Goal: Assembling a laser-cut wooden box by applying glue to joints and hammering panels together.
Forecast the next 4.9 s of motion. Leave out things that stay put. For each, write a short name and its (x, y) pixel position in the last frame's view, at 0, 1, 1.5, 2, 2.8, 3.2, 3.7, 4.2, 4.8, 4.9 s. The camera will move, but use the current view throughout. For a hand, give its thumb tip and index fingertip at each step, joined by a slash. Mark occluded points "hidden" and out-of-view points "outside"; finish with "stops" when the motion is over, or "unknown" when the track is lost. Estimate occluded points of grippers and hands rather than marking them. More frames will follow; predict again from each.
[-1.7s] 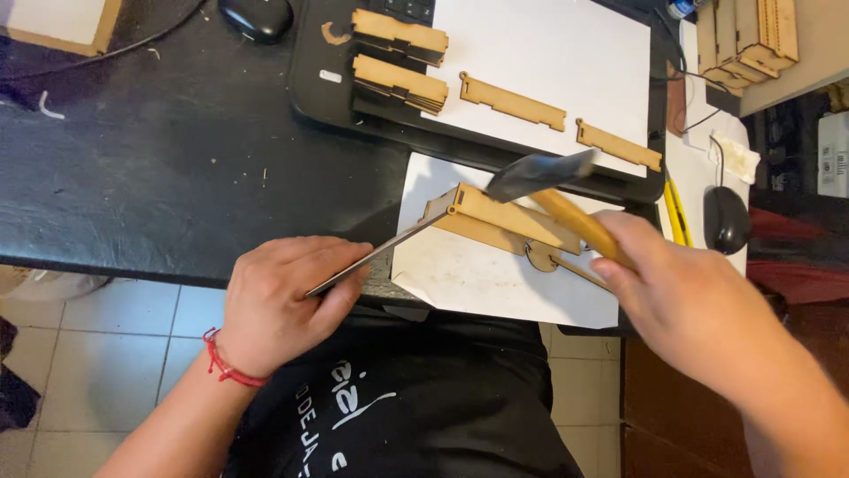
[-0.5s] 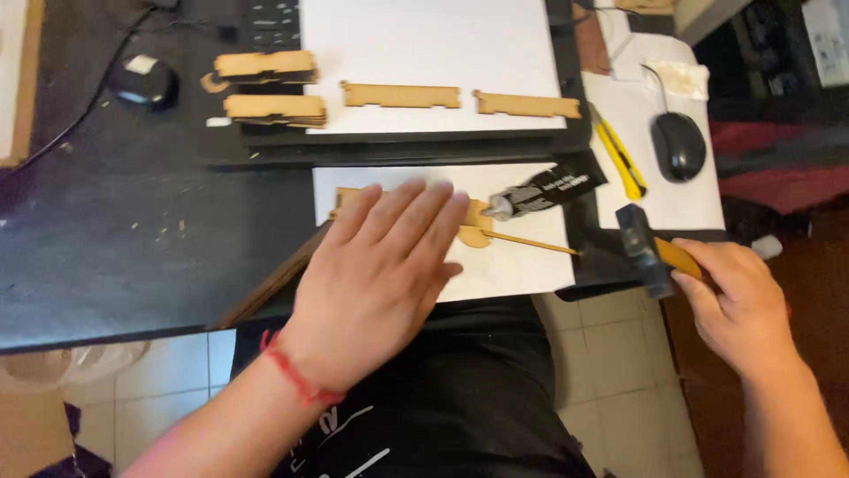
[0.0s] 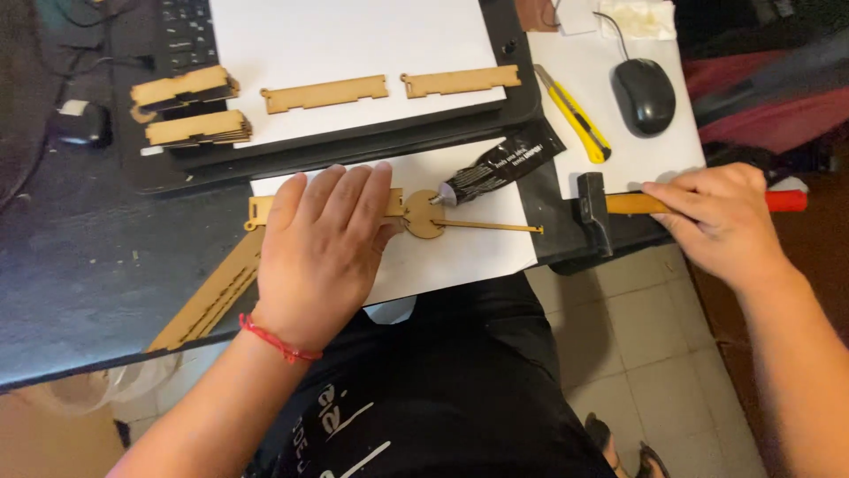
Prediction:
hammer with red-tipped wooden handle: (677, 203) (632, 209) stops
wooden box with hinged lid: (272, 219) (277, 236) (275, 232) (271, 235) (272, 235) (278, 231) (276, 233) (277, 236) (260, 253) (271, 263)
left hand: (391, 222)/(384, 168) (358, 224)/(318, 203) (360, 230)/(316, 200) (365, 239)/(318, 208) (363, 239)/(322, 215) (368, 241)/(321, 213) (359, 204)/(316, 212) (364, 201)/(316, 209) (202, 150)/(271, 173) (223, 142)/(271, 211)
right hand: (658, 209)/(647, 191) (416, 210)/(376, 195) (401, 210)/(356, 195) (434, 199)/(364, 202) (435, 202)/(365, 204) (439, 178)/(386, 154) (385, 216)/(383, 184) (401, 204)/(393, 145) (343, 314)/(355, 192) (333, 285)/(342, 182)

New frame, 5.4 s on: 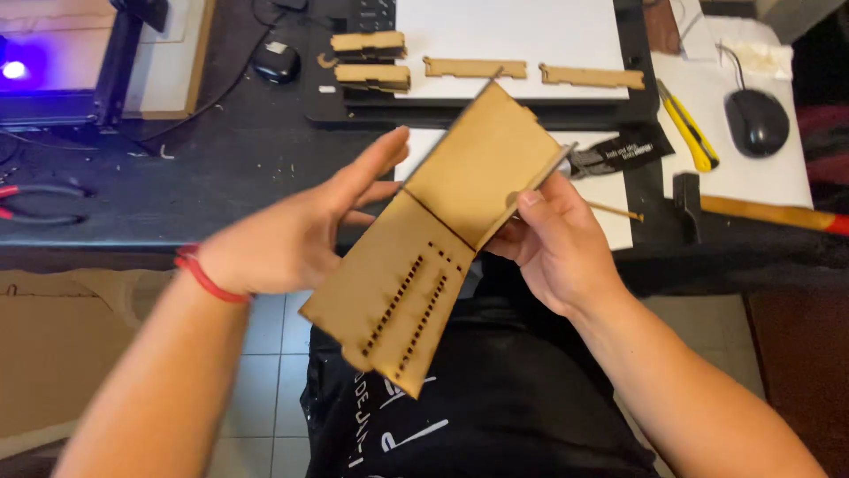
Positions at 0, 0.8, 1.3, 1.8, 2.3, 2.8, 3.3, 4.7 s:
wooden box with hinged lid: (444, 226) (478, 376) (482, 384) (481, 383) (482, 388) (482, 383) (488, 380) (495, 306)
left hand: (383, 294)/(397, 132) (437, 410)/(464, 390) (439, 407)/(470, 391) (461, 438)/(494, 424) (464, 443)/(497, 429) (466, 416)/(486, 393) (443, 431)/(457, 438) (468, 380)/(441, 274)
right hand: (521, 195)/(509, 171) (494, 360)/(482, 318) (496, 366)/(480, 326) (495, 359)/(477, 327) (499, 360)/(490, 333) (496, 354)/(487, 323) (527, 354)/(494, 309) (563, 327)/(474, 309)

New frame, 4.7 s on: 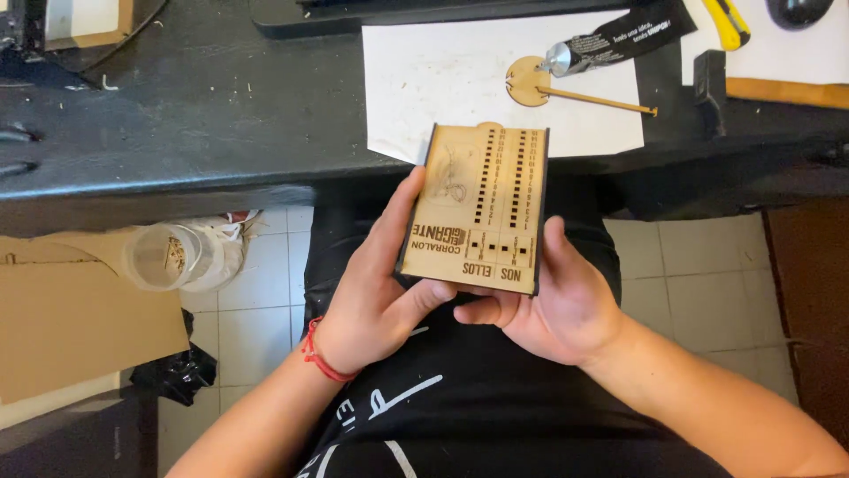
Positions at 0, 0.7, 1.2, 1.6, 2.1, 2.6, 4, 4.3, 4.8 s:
wooden box with hinged lid: (478, 208) (540, 207) (491, 246) (441, 201) (418, 89) (419, 96) (378, 55) (392, 82) (351, 63)
left hand: (449, 288)/(414, 177) (466, 316)/(382, 163) (387, 349)/(329, 174) (378, 286)/(298, 123) (381, 152)/(338, 15) (383, 157)/(357, 30) (388, 140)/(333, 8) (380, 144)/(325, 5) (320, 128)/outside
right hand: (556, 224)/(458, 219) (518, 282)/(525, 192) (546, 315)/(612, 143) (480, 262)/(554, 123) (494, 154)/(522, 75) (496, 77)/(496, 13) outside outside outside

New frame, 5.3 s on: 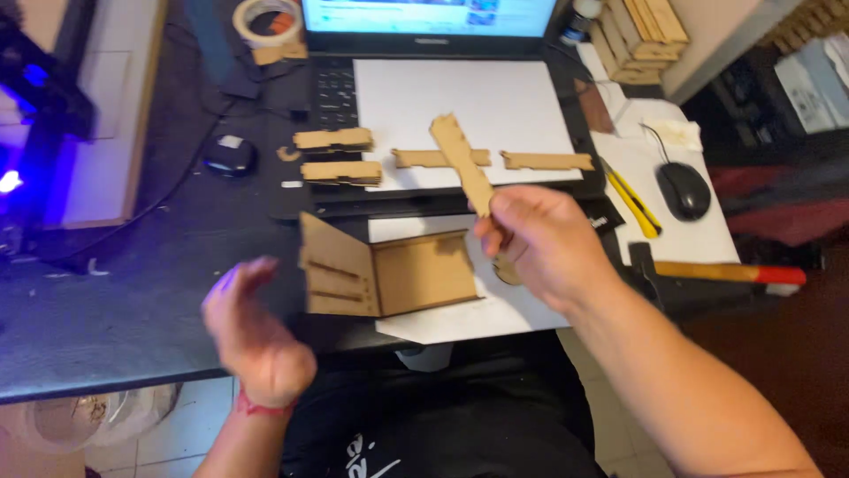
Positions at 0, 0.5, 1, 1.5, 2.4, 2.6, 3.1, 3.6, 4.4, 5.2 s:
small notched wooden side panel: (464, 165) (479, 355) (485, 291) (501, 255) (497, 251) stops
thin wooden glue applicator stick: (566, 282) (566, 282) (566, 282) (566, 282) (554, 275) (554, 280) (539, 281) stops
left hand: (297, 373)/(251, 274) (487, 353)/(478, 373) (485, 316)/(486, 269) (488, 268)/(486, 263) (503, 274)/(491, 249) stops
right hand: (493, 207)/(482, 213) (500, 382)/(486, 380) (562, 270)/(551, 239) (559, 266)/(552, 243) (552, 272)/(546, 269) (550, 279)/(550, 274) (541, 289)/(536, 283) (544, 287)/(535, 286) (540, 295)/(531, 289) (530, 290)/(529, 272)

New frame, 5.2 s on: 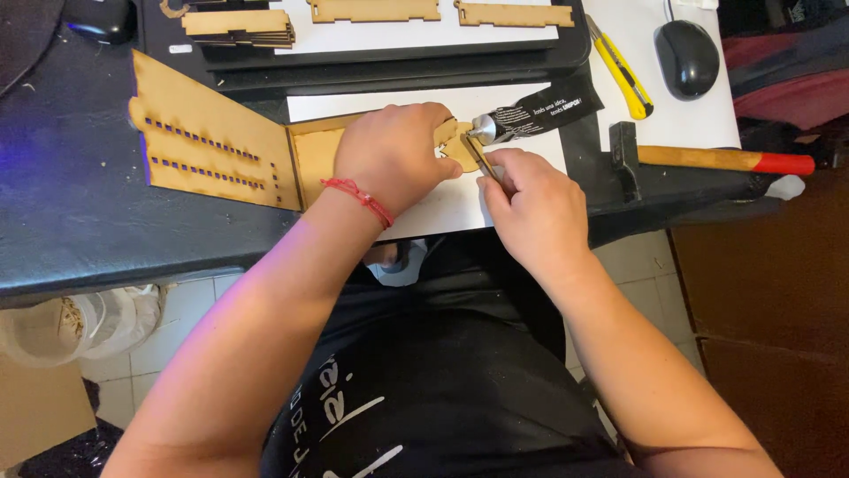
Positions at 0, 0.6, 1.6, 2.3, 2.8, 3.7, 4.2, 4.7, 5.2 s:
small notched wooden side panel: (443, 135) (433, 127) (431, 135) hidden hidden (501, 205) (503, 214) (461, 204) (468, 207)
thin wooden glue applicator stick: (487, 165) (499, 155) (531, 141) (485, 222) (545, 220) (673, 214) (596, 231) (524, 202) (537, 192)
right hand: (488, 182)/(488, 160) (501, 172)/(500, 149) (545, 148)/(531, 161) (505, 248)/(484, 230) (556, 241)/(538, 207) (671, 243)/(684, 222) (605, 243)/(608, 226) (548, 212)/(545, 205) (571, 201)/(557, 191)

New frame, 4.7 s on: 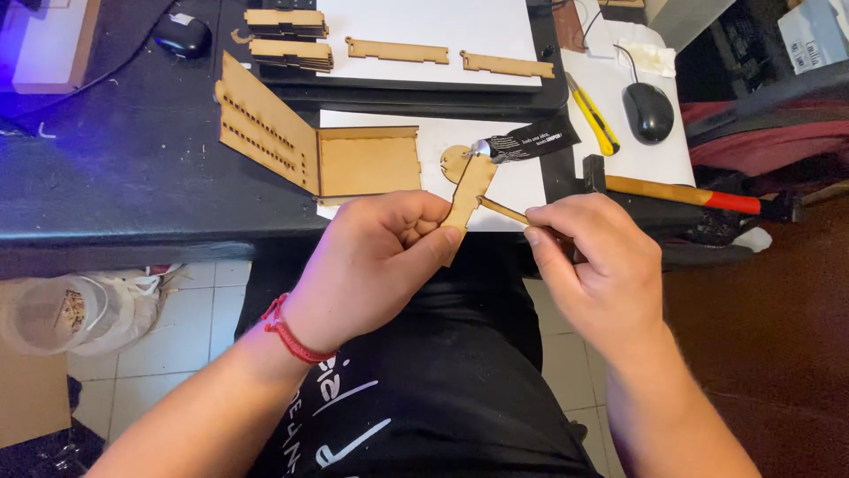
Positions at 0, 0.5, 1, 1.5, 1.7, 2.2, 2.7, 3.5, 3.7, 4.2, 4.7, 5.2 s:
small notched wooden side panel: (464, 208) (469, 209) (475, 209) (481, 213) (482, 216) (485, 218) (487, 220) (487, 224) (485, 227) (471, 218) (432, 170) (436, 171)
thin wooden glue applicator stick: (516, 216) (526, 207) (533, 215) (535, 218) (551, 208) (540, 226) (529, 243) (530, 244) (545, 226) (565, 193) (515, 134) (517, 135)
left hand: (460, 234)/(432, 267) (462, 234)/(416, 263) (465, 235)/(427, 266) (470, 237)/(438, 266) (471, 239)/(442, 265) (473, 241)/(452, 267) (474, 242)/(461, 265) (475, 245)/(453, 274) (475, 248)/(456, 275) (459, 237)/(441, 263) (424, 194)/(413, 212) (429, 194)/(420, 209)
right hand: (535, 226)/(532, 219) (553, 217)/(542, 207) (559, 227)/(549, 218) (558, 225)/(551, 216) (571, 219)/(563, 209) (563, 239)/(552, 226) (555, 256)/(543, 240) (558, 256)/(549, 243) (568, 240)/(561, 232) (585, 209)/(578, 197) (531, 147)/(523, 146) (531, 148)/(527, 151)

